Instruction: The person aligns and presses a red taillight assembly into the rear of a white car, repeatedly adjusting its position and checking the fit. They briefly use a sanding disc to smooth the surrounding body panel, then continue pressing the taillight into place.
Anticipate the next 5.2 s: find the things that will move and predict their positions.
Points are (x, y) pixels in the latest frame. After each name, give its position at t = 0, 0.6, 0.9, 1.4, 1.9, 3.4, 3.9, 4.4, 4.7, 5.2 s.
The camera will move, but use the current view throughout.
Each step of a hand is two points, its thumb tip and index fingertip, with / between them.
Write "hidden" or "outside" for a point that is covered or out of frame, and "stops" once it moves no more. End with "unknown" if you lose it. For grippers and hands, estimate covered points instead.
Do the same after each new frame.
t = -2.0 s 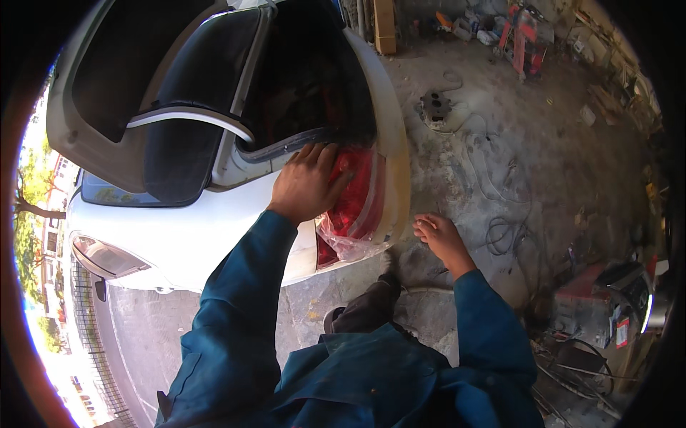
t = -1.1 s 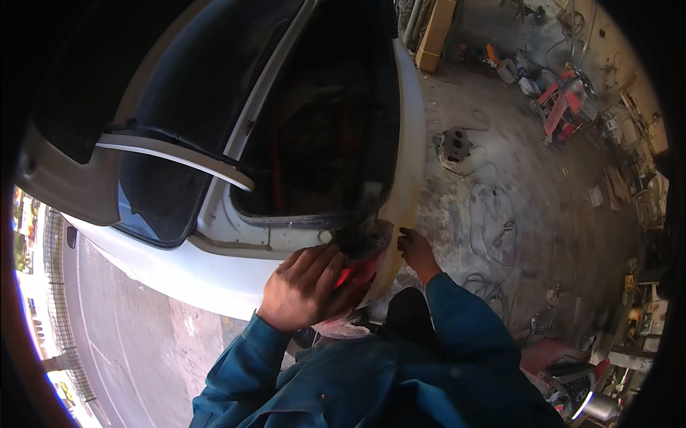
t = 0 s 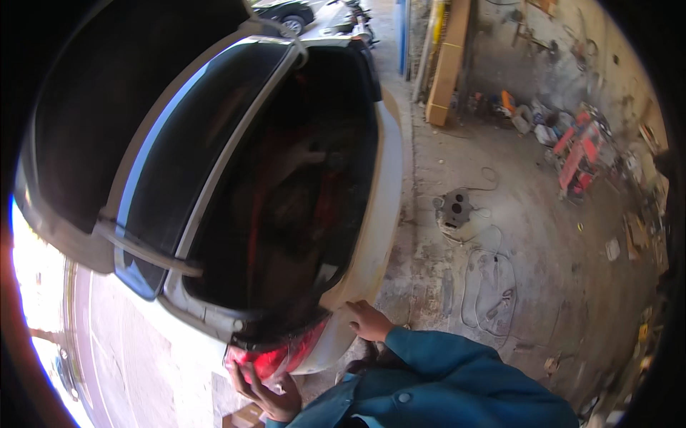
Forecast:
left hand: (282, 370)/(247, 361) (371, 247)/(361, 228) (389, 186)/(377, 171) (376, 123)/(344, 123) (375, 133)/(346, 138) (383, 128)/(367, 138) (383, 119)/(361, 124) (384, 127)/(364, 130) (433, 176)/(430, 193) (486, 199)/(491, 204)
right hand: (351, 323)/(346, 301) (469, 328)/(470, 329) (500, 263)/(497, 264) (495, 218)/(493, 220) (436, 110)/(435, 111) (386, 94)/(369, 86) (393, 105)/(376, 93) (406, 123)/(384, 124) (402, 130)/(396, 138) (362, 183)/(357, 189)

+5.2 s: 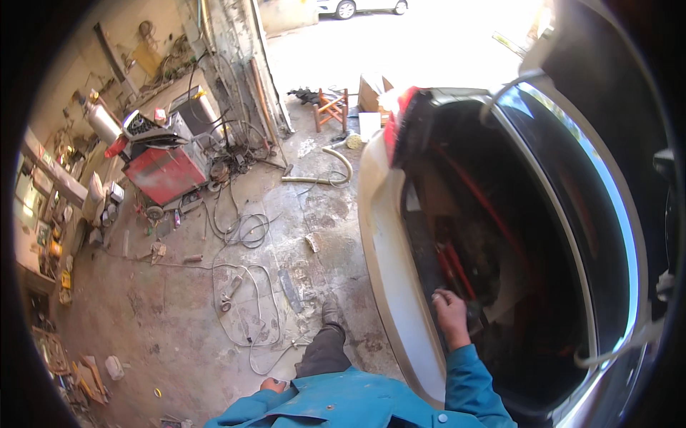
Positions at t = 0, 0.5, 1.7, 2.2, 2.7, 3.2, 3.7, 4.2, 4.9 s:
red taillight assembly: (399, 123) (399, 123) (400, 117) (403, 116) (411, 125) (415, 133) (415, 138) (412, 128) (414, 124)
left hand: (285, 381)/(277, 380) (249, 268)/(244, 267) (283, 166)/(281, 166) (344, 154)/(348, 152) (404, 112)/(405, 117) (403, 116)/(407, 120) (395, 129)/(397, 130) (395, 137)/(401, 137) (377, 123)/(380, 129)
right hand: (436, 294)/(436, 290) (434, 96)/(443, 86) (422, 95)/(437, 95) (416, 99)/(427, 95) (411, 101)/(418, 91) (413, 104)/(419, 95) (415, 104)/(418, 94) (417, 101)/(422, 93) (418, 101)/(425, 89)

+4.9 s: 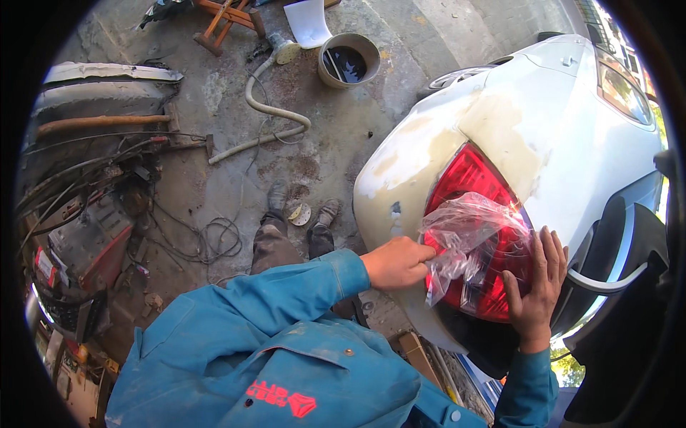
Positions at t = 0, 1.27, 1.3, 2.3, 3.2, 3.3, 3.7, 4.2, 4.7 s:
red taillight assembly: (477, 235) (495, 270) (494, 270) (481, 261) (494, 282) (493, 286) (486, 288) (483, 277) (488, 281)
clear plastic protective film: (467, 235) (485, 253) (481, 264) (464, 268) (471, 313) (448, 314) (371, 291) hidden hidden
left hand: (423, 266)/(424, 263) (465, 269)/(470, 254) (457, 279)/(464, 267) (430, 315)/(437, 295) (514, 270)/(516, 252) (514, 271)/(516, 253) (515, 270)/(517, 251) (517, 258)/(516, 235) (520, 273)/(523, 235)
right hand: (510, 273)/(536, 235) (553, 270)/(550, 266) (553, 269)/(550, 265) (479, 285)/(527, 292) (453, 325)/(453, 333) (436, 326)/(437, 332) (370, 312)/(369, 313) (298, 383)/(301, 383) (406, 281)/(423, 277)

